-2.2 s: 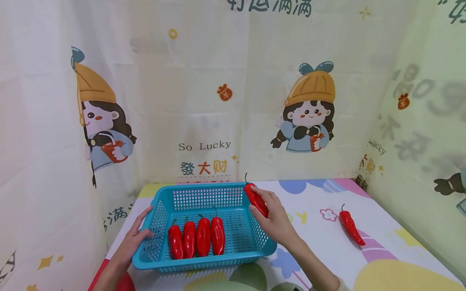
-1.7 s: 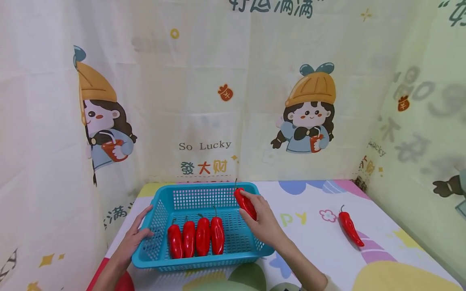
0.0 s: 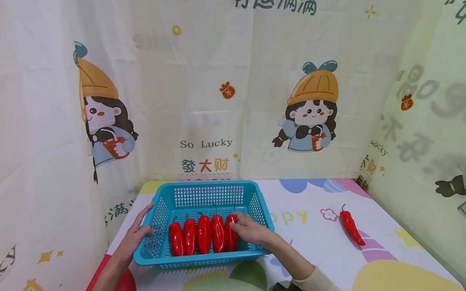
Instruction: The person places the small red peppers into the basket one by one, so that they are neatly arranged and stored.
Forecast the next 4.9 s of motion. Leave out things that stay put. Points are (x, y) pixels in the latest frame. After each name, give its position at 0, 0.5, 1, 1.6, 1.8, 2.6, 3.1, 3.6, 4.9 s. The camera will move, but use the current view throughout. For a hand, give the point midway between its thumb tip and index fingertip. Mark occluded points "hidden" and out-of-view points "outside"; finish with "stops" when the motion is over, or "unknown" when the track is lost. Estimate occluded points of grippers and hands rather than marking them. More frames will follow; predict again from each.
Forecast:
right hand: (229, 224) (231, 220) (236, 208) (256, 203) (262, 202) (285, 207) (296, 211) (306, 214) (331, 217)

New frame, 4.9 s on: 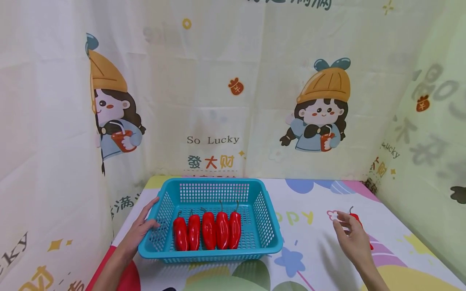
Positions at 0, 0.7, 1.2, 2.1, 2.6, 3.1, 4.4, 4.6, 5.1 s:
small red pepper: (360, 230) (360, 228) (359, 228) (357, 226) (357, 226) (355, 224) (330, 214) (325, 212) (314, 209)
right hand: (338, 220) (352, 219) (354, 219) (351, 222) (351, 221) (348, 219) (324, 212) (320, 210) (309, 207)

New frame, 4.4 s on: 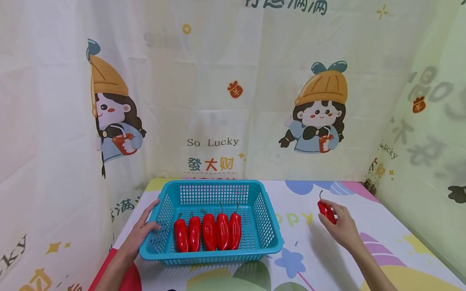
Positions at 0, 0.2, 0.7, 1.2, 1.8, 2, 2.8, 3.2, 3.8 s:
small red pepper: (328, 213) (323, 212) (313, 209) (304, 206) (290, 204) (284, 204) (264, 205) (258, 208) (256, 211)
right hand: (323, 212) (319, 211) (308, 207) (298, 204) (283, 203) (278, 204) (257, 204) (251, 206) (252, 205)

